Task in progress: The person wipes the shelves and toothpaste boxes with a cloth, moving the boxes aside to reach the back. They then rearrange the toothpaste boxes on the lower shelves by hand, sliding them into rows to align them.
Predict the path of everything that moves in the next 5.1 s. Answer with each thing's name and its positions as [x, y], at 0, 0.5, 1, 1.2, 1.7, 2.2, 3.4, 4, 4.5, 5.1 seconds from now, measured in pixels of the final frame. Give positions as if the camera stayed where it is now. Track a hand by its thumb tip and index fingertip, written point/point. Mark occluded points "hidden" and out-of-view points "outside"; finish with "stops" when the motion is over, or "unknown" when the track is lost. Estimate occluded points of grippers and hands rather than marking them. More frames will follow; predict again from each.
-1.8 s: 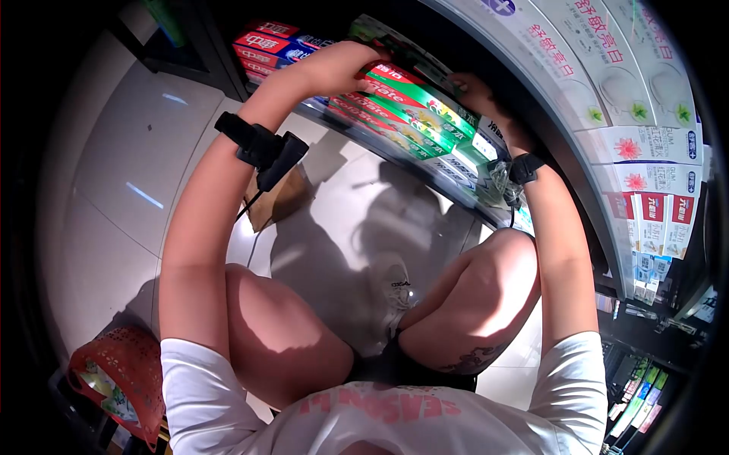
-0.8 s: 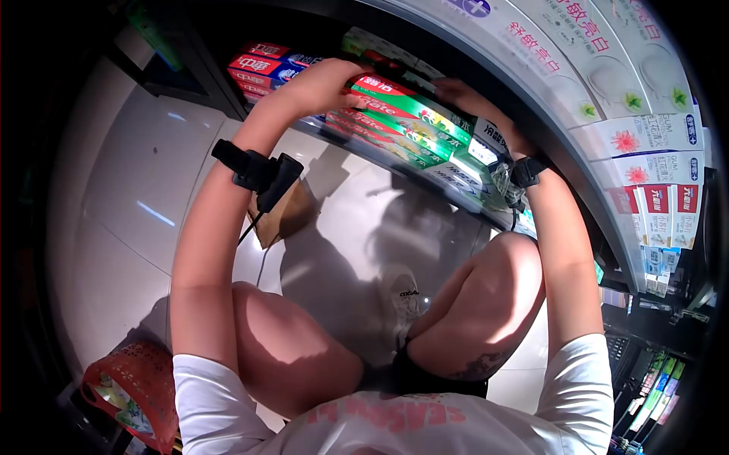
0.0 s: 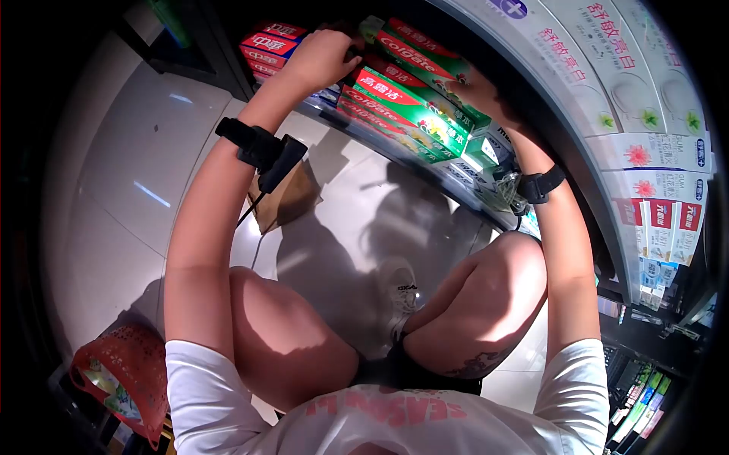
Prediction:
white and green toothpaste box: [497, 143] [497, 143] [497, 143] [497, 143] [521, 167] [508, 168] [533, 195] [523, 188] [514, 176] [515, 169]
left hand: [358, 57]/[359, 38] [366, 96]/[378, 71] [445, 119]/[435, 110] [501, 131]/[486, 106] [487, 161]/[498, 116] [481, 147]/[474, 116] [517, 155]/[511, 158] [511, 163]/[505, 125] [479, 151]/[484, 108] [490, 157]/[492, 116]
right hand: [446, 81]/[450, 50] [434, 84]/[439, 53] [466, 148]/[470, 82] [513, 205]/[542, 150] [533, 213]/[550, 179] [536, 204]/[547, 187] [568, 230]/[570, 207] [546, 218]/[550, 196] [532, 209]/[552, 190] [526, 201]/[551, 174]

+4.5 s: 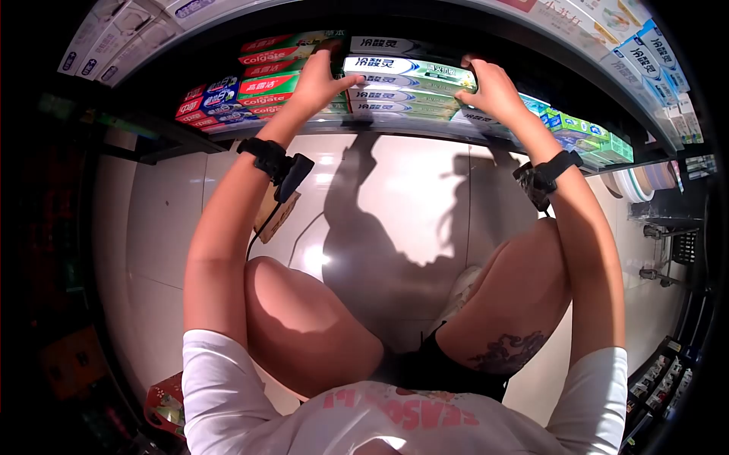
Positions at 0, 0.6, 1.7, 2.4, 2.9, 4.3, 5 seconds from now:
brown cloth: [275, 213] [275, 213] [275, 213] [275, 213] [266, 194] [536, 106] [542, 113]
left hand: [359, 74]/[339, 42] [368, 72]/[349, 41] [415, 67]/[422, 40] [276, 136]/[268, 129] [277, 198]/[273, 186] [556, 115]/[557, 110] [558, 125]/[554, 114]
right hand: [458, 89]/[465, 58] [453, 87]/[467, 49] [501, 94]/[499, 67] [505, 99]/[502, 75] [559, 170]/[557, 147] [595, 143]/[593, 126] [592, 142]/[593, 121]

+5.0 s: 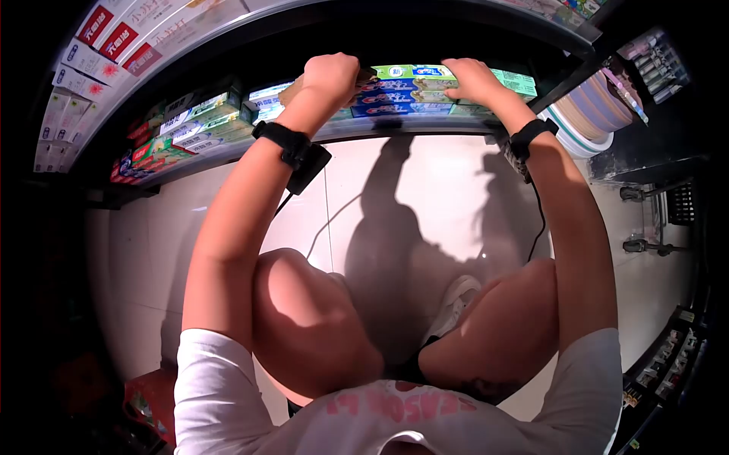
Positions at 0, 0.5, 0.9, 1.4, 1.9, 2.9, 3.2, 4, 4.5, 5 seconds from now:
brown cloth: [298, 91] [375, 95] [438, 112] [446, 115] [446, 117] [442, 124] [440, 125] [372, 164] [420, 163] [304, 167]
white and blue toothpaste box: [271, 91] [271, 91] [271, 91] [271, 91] [271, 91] [271, 91] [271, 91] [271, 91] [282, 89] [291, 96]
mint green box: [515, 82] [515, 82] [491, 82] [493, 82] [491, 81] [489, 82] [488, 81] [500, 76] stops
left hand: [354, 89]/[342, 79] [370, 89]/[365, 72] [447, 108]/[454, 61] [448, 110]/[461, 66] [451, 111]/[467, 68] [446, 117]/[468, 70] [440, 116]/[466, 71] [384, 160]/[373, 152] [402, 163]/[404, 157] [310, 159]/[303, 154]
right hand: [448, 88]/[442, 62] [489, 94]/[489, 62] [504, 104]/[511, 70] [505, 100]/[512, 71] [495, 99]/[506, 69] [498, 98]/[502, 66] [499, 96]/[509, 67] [364, 92]/[354, 58] [306, 92]/[302, 69] [304, 86]/[301, 73]

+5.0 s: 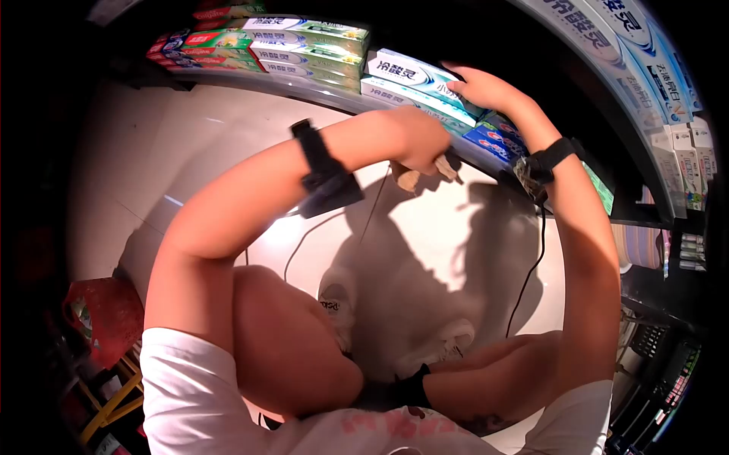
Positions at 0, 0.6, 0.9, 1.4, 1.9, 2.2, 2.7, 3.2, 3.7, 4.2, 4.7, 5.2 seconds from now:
brown cloth: [419, 173] [386, 121] [380, 121] [394, 122] [394, 124] [398, 117] [345, 111] [344, 115] [348, 116] stops
white and blue toothpaste box: [421, 80] [429, 75] [443, 57] [429, 76] [421, 76] [425, 81] [416, 79] [423, 84] stops
left hand: [427, 168]/[418, 155] [380, 125]/[379, 94] [376, 125]/[372, 95] [390, 127]/[392, 88] [387, 131]/[403, 82] [391, 120]/[405, 78] [399, 110]/[398, 90] [401, 117]/[406, 75] [411, 103]/[405, 76] [413, 105]/[409, 81] [414, 101]/[407, 79] [408, 112]/[405, 78]
right hand: [445, 81]/[442, 62] [448, 66]/[451, 80] [462, 60]/[458, 39] [451, 70]/[449, 54] [429, 95]/[440, 70] [441, 97]/[443, 69] [453, 98]/[443, 69] [424, 38]/[423, 22] [385, 25]/[386, 10] [380, 11]/outside [374, 16]/[373, 4] [377, 26]/[374, 17]

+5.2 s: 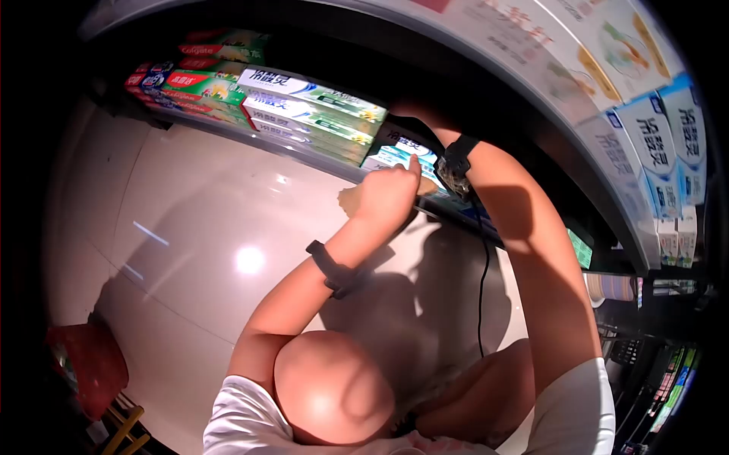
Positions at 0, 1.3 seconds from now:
brown cloth: [352, 200] [509, 293]
left hand: [412, 192]/[411, 156] [506, 299]/[516, 288]
right hand: [383, 89]/[379, 77] [501, 301]/[507, 270]

